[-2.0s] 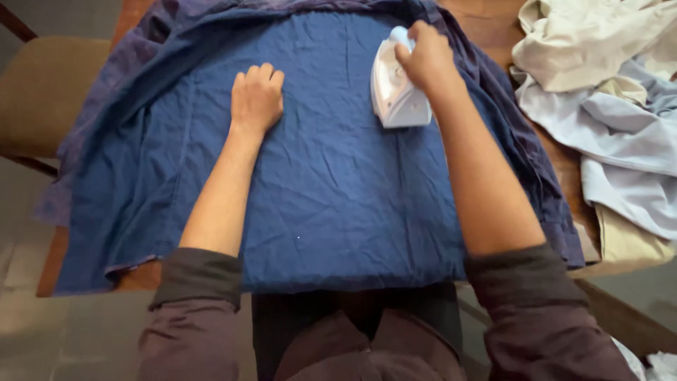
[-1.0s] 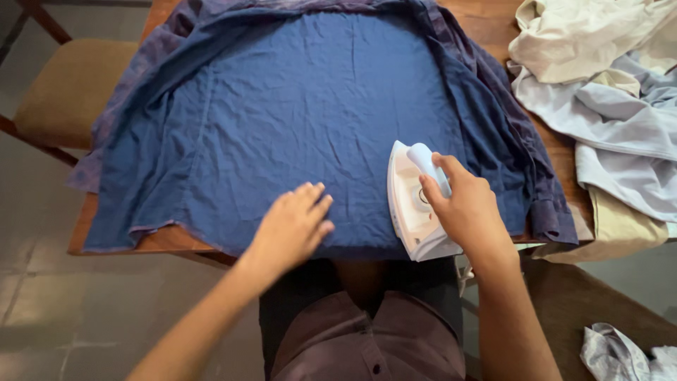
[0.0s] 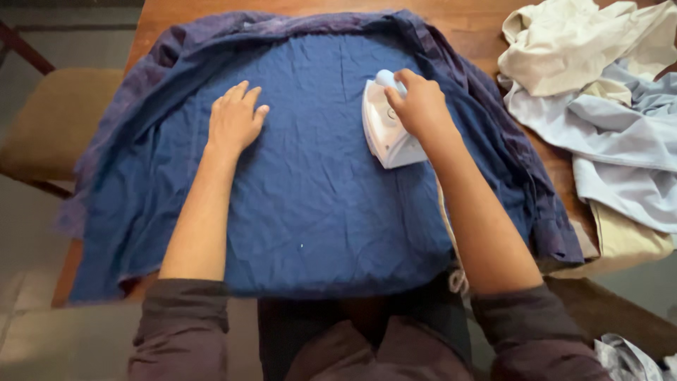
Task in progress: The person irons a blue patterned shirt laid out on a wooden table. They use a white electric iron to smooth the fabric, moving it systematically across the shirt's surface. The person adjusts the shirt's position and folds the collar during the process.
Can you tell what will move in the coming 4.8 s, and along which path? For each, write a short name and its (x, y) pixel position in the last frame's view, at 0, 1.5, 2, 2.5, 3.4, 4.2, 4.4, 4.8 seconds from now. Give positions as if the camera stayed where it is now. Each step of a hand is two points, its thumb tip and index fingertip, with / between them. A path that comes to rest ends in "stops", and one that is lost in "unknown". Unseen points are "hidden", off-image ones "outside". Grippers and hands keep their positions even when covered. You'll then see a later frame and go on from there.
white and blue electric iron: (392, 122) (360, 116) (365, 207) (368, 239) (344, 75) (341, 59) (340, 65) (336, 97)
left hand: (266, 109)/(257, 88) (293, 125)/(285, 106) (304, 221)/(296, 193) (304, 258)/(294, 232) (289, 87)/(275, 83) (285, 69)/(272, 64) (288, 83)/(277, 78) (306, 134)/(298, 124)
right hand: (385, 90)/(397, 75) (354, 78)/(364, 74) (362, 174)/(372, 156) (368, 213)/(377, 191) (334, 39)/(343, 34) (333, 25)/(342, 16) (332, 31)/(341, 21) (327, 62)/(336, 52)

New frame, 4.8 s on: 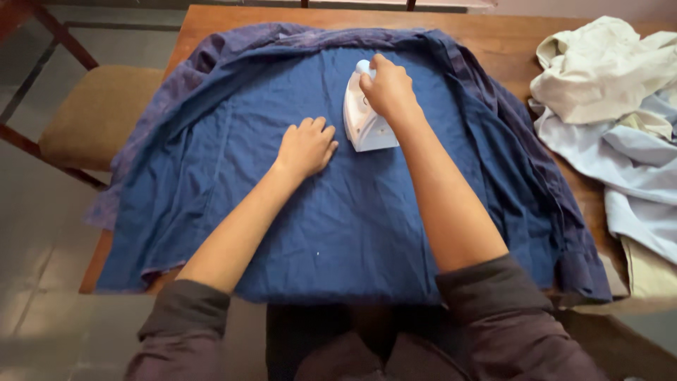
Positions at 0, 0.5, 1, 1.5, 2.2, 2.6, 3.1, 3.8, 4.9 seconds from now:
white and blue electric iron: (369, 110) (365, 192) (366, 252) (360, 240) (341, 137) (342, 103) (338, 79) (337, 101) (330, 252)
left hand: (335, 145)/(329, 134) (336, 251)/(333, 227) (323, 297)/(318, 272) (312, 243)/(303, 225) (304, 143)/(294, 136) (307, 104)/(298, 96) (310, 81)/(304, 72) (291, 128)/(288, 116) (248, 277)/(242, 254)
right hand: (364, 75)/(373, 65) (360, 157)/(371, 144) (361, 225)/(372, 204) (356, 213)/(366, 191) (332, 102)/(341, 91) (332, 66)/(341, 59) (328, 42)/(336, 34) (326, 64)/(335, 55) (322, 228)/(333, 201)

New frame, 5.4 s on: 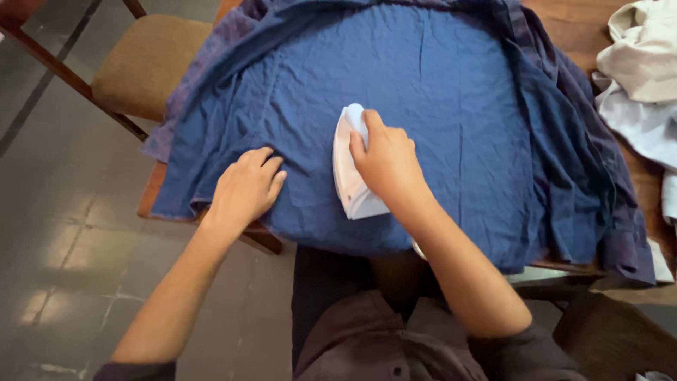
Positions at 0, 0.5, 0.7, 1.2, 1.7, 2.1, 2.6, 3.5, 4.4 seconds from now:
white and blue electric iron: (359, 164) (353, 77) (355, 53) (351, 27) (347, 35) (328, 74) (289, 140) (287, 116) (311, 59)
left hand: (283, 173)/(278, 158) (299, 98)/(293, 90) (304, 81)/(297, 75) (308, 47)/(301, 42) (297, 89)/(292, 78) (265, 146)/(264, 126) (223, 192)/(218, 174) (251, 132)/(255, 120) (258, 122)/(258, 104)
right hand: (354, 133)/(365, 118) (346, 38)/(357, 30) (348, 12)/(358, 4) outside outside (325, 24)/(332, 19) (279, 95)/(293, 87) (277, 72)/(294, 65) (307, 14)/(315, 5)

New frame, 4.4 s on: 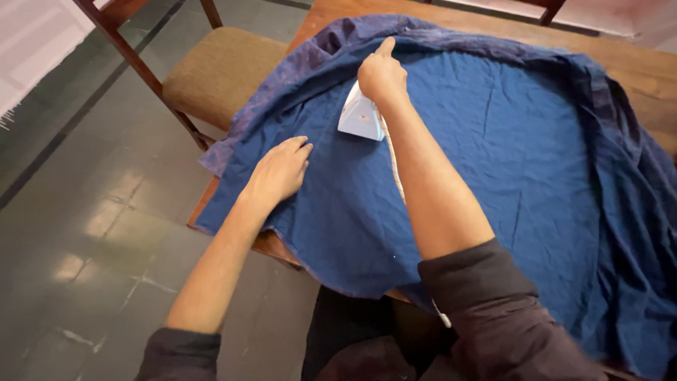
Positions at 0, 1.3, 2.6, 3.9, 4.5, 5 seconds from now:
white and blue electric iron: (365, 104) (338, 266) (420, 205) (420, 86) (420, 124) (421, 186)
left hand: (304, 164)/(308, 147) (293, 225)/(301, 209) (329, 225)/(323, 195) (396, 331)/(398, 297) (396, 292)/(398, 269) outside
right hand: (369, 62)/(378, 54) (327, 226)/(340, 219) (424, 168)/(432, 163) (422, 44)/(428, 47) (424, 82)/(431, 82) (422, 144)/(431, 143)

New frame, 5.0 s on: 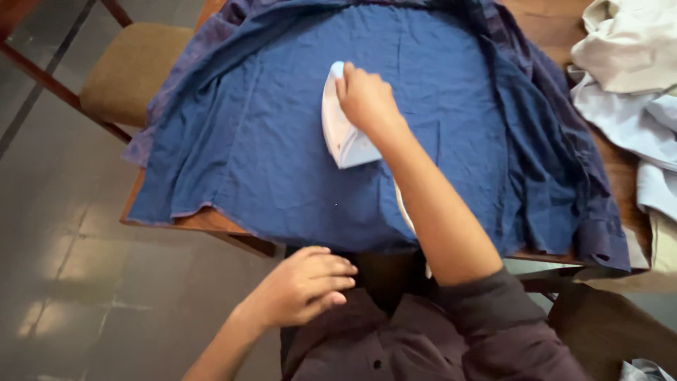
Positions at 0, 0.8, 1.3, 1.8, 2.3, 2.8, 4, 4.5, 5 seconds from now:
white and blue electric iron: (348, 120) (372, 198) (395, 102) (398, 44) (393, 25) (398, 59) (436, 202) (455, 102) (463, 49)
left hand: (342, 301)/(348, 284) (329, 115)/(323, 98) (332, 84)/(328, 67) (337, 85)/(333, 66) (339, 86)/(335, 67) (340, 86)/(337, 74) (405, 262)/(404, 244) (436, 267)/(436, 258) (462, 263)/(468, 251)
right hand: (338, 79)/(349, 78) (370, 170)/(385, 148) (395, 61)/(404, 57) (395, 4)/outside outside (398, 18)/(407, 22) (445, 172)/(457, 153) (462, 60)/(470, 56) (469, 6)/outside

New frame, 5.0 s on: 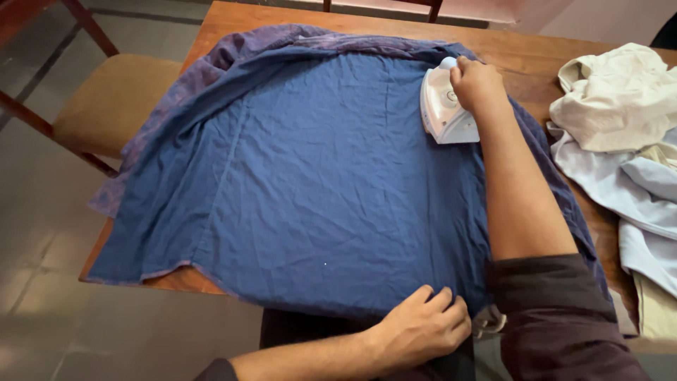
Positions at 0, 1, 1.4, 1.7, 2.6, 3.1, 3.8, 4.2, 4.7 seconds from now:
white and blue electric iron: (449, 104) (457, 111) (468, 160) (487, 245) (604, 230) outside (595, 105) (591, 111) (589, 116)
blue patterned shirt: (344, 175) (344, 175) (344, 175) (344, 175) (330, 165) (329, 169) stops
left hand: (454, 330)/(460, 316) (451, 344)/(464, 323) (443, 340)/(458, 325) (428, 311)/(435, 290) (527, 172)/(544, 145) (503, 183)/(512, 172) (483, 189)/(493, 177) (492, 188)/(505, 167) (480, 172)/(497, 168)
right hand: (453, 67)/(459, 59) (462, 75)/(469, 76) (475, 122)/(486, 121) (495, 208)/(502, 197) (636, 241)/outside outside (579, 143)/(606, 125) (551, 150)/(585, 130) (571, 173)/(608, 159)

